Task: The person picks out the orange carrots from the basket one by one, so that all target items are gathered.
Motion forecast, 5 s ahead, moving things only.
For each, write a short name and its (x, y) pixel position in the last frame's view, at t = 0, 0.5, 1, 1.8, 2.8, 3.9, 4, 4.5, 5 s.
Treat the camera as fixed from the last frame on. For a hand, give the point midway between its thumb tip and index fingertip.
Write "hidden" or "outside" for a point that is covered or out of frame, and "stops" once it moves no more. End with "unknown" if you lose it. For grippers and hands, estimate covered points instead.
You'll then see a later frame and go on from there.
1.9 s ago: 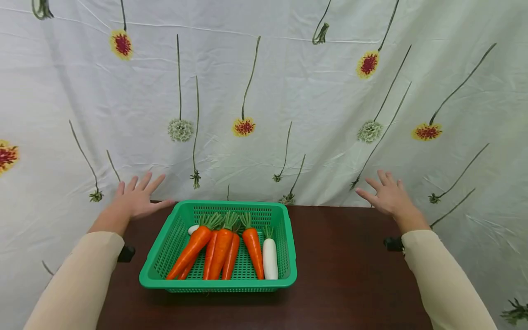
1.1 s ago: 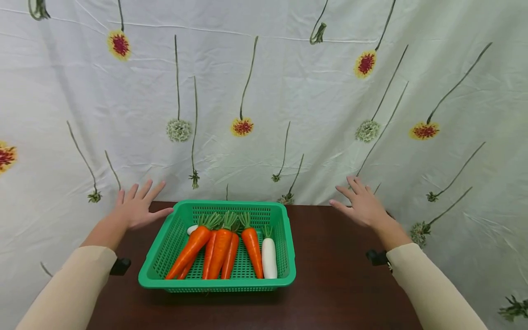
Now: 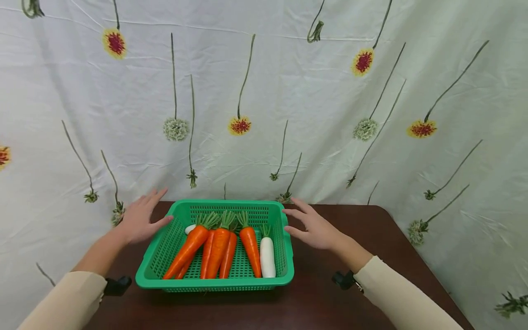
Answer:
orange carrot: (252, 248) (252, 248) (252, 248) (252, 248) (252, 248) (251, 248) (251, 247) (249, 239) (252, 232)
left hand: (161, 203) (162, 210) (156, 220) (156, 225) (151, 225) stops
right hand: (275, 220) (259, 224) (250, 225) (238, 223) (234, 231) (232, 233) (232, 231) (234, 221) (239, 212)

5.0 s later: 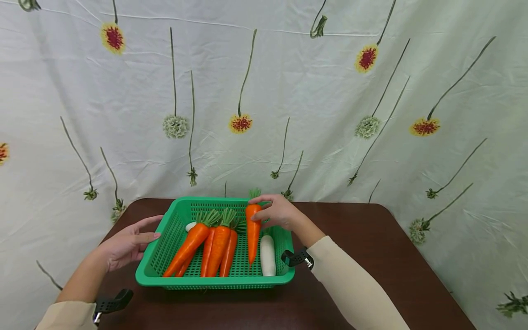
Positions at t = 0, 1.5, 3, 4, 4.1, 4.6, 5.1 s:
orange carrot: (253, 230) (273, 222) (299, 238) (308, 250) stops
right hand: (240, 211) (269, 201) (293, 217) (296, 230) stops

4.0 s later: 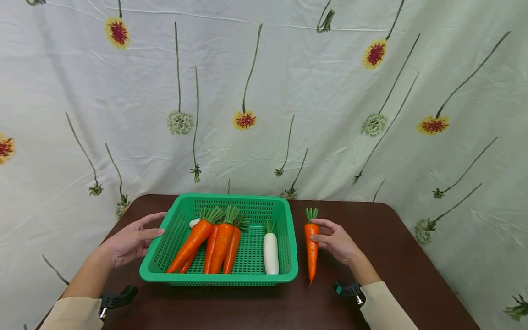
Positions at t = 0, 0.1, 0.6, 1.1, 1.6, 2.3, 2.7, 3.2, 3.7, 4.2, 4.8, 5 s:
right hand: (300, 228) (299, 229) (297, 230) (297, 231) (298, 229) (290, 214) (271, 211) (246, 219) (226, 223) (215, 225) (212, 231) (211, 231)

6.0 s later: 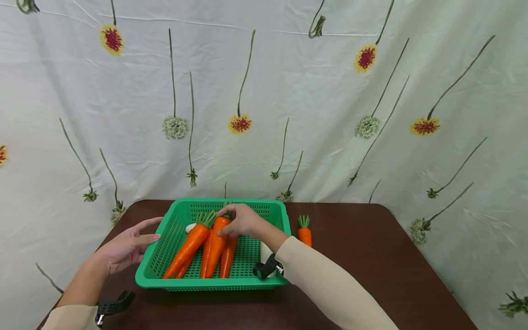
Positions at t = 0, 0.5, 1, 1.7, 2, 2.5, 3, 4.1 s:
orange carrot: (218, 243) (221, 236) (233, 228) (253, 221) (260, 218) (276, 219) (288, 223) (312, 232)
right hand: (208, 226) (213, 216) (223, 207) (242, 200) (250, 198) (265, 199) (278, 202) (302, 212)

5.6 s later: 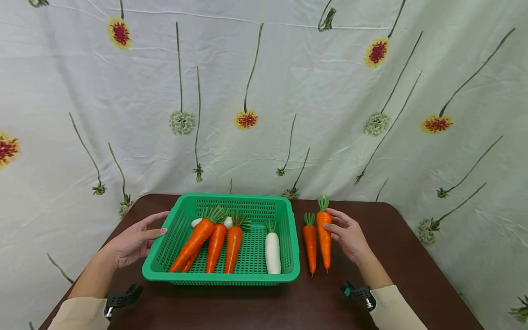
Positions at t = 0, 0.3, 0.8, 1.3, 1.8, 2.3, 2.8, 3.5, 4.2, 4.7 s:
orange carrot: (325, 237) (325, 238) (323, 238) (320, 235) (319, 228) (325, 233) (328, 242) stops
right hand: (313, 216) (313, 217) (311, 218) (309, 215) (309, 210) (314, 215) (316, 226) (317, 231) (315, 231) (308, 211)

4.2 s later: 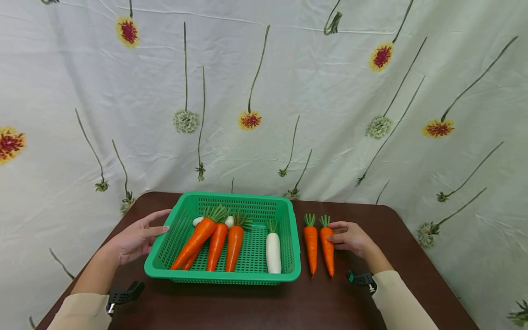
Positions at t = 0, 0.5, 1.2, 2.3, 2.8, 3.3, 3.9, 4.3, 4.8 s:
orange carrot: (234, 247) (234, 247) (234, 247) (234, 247) (234, 247) (233, 248) (233, 247) (235, 244) (240, 237)
right hand: (316, 232) (309, 212) (269, 212) (228, 224) (222, 233) (221, 234) (220, 236) (222, 230) (227, 220)

